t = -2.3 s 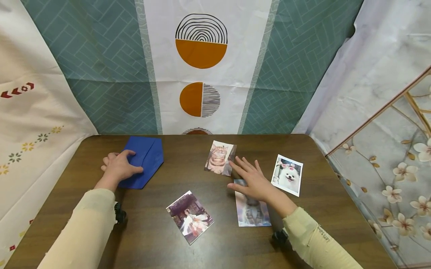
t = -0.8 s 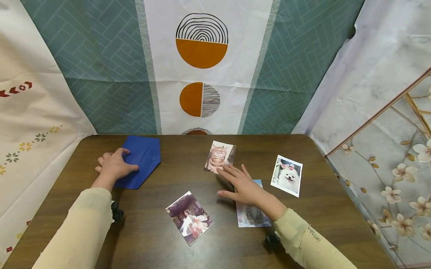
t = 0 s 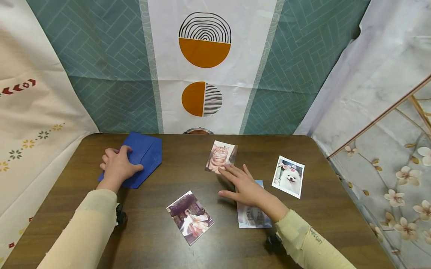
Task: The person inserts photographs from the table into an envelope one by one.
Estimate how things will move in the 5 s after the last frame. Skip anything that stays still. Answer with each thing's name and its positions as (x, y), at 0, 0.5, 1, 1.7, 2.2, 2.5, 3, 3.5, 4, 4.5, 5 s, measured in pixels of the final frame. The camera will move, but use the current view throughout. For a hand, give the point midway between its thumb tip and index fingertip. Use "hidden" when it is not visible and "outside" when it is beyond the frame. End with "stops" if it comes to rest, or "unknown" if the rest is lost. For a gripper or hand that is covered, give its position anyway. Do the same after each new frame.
blue envelope: (139, 157) (140, 156) (139, 155) (143, 152) (147, 150) (149, 150) (150, 149) (154, 148) (155, 147) (157, 152) (159, 152)
left hand: (133, 158) (134, 158) (135, 156) (138, 152) (142, 149) (144, 149) (146, 149) (149, 148) (151, 147) (153, 151) (155, 151)

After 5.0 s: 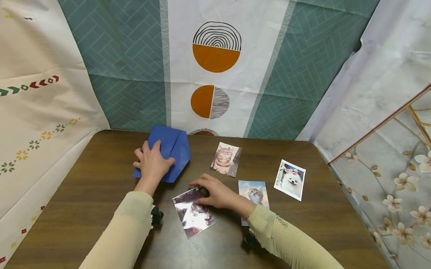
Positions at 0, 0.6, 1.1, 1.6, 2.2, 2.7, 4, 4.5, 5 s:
blue envelope: (167, 149) (168, 152) (168, 152) (168, 150) (170, 148) (172, 144) (176, 148) stops
photo of a woman in a flowing dress: (194, 211) (197, 200) (199, 173) (195, 163) (190, 156) (189, 152) (185, 147) stops
left hand: (164, 149) (165, 151) (166, 151) (168, 150) (170, 149) (173, 147) (175, 148) stops
right hand: (190, 194) (200, 178) (209, 157) (205, 149) (198, 143) (193, 139) (187, 137) (187, 135) (193, 134)

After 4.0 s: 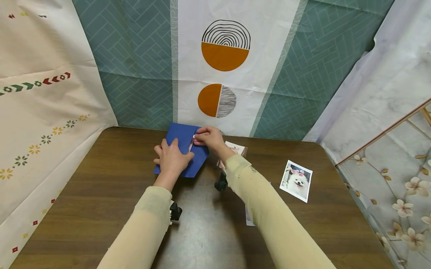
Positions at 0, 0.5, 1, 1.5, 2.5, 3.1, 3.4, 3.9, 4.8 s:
right hand: (193, 135) (193, 133) (199, 132) (228, 133) (246, 146) (244, 147) (243, 148) (242, 150) (242, 145)

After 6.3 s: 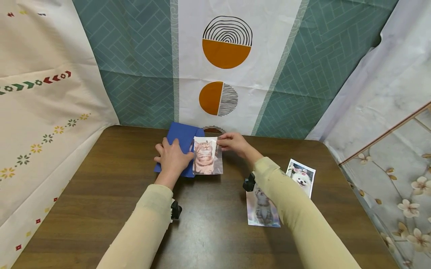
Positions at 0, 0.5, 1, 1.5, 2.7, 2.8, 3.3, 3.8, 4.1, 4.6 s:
photo of an orange cat: (208, 155) (208, 156) (206, 153) (202, 152) (201, 150) (200, 149) (200, 145) stops
left hand: (183, 146) (184, 145) (185, 145) (187, 146) (189, 145) stops
right hand: (216, 142) (215, 143) (213, 140) (206, 137) (204, 138) stops

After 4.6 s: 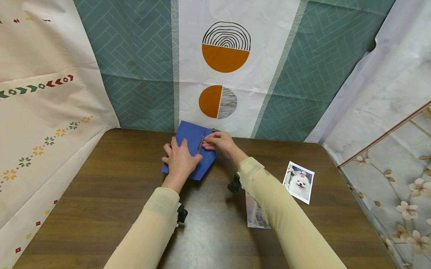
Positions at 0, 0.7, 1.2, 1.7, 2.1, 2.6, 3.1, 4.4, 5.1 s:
photo of a gray kitten: (255, 213) (255, 213) (255, 213) (255, 213) (255, 213) (255, 213) (255, 213) (255, 213) (262, 198)
right hand: (202, 139) (208, 138) (228, 139) (250, 147) (262, 156) (270, 164) (272, 171) (269, 179) (265, 184)

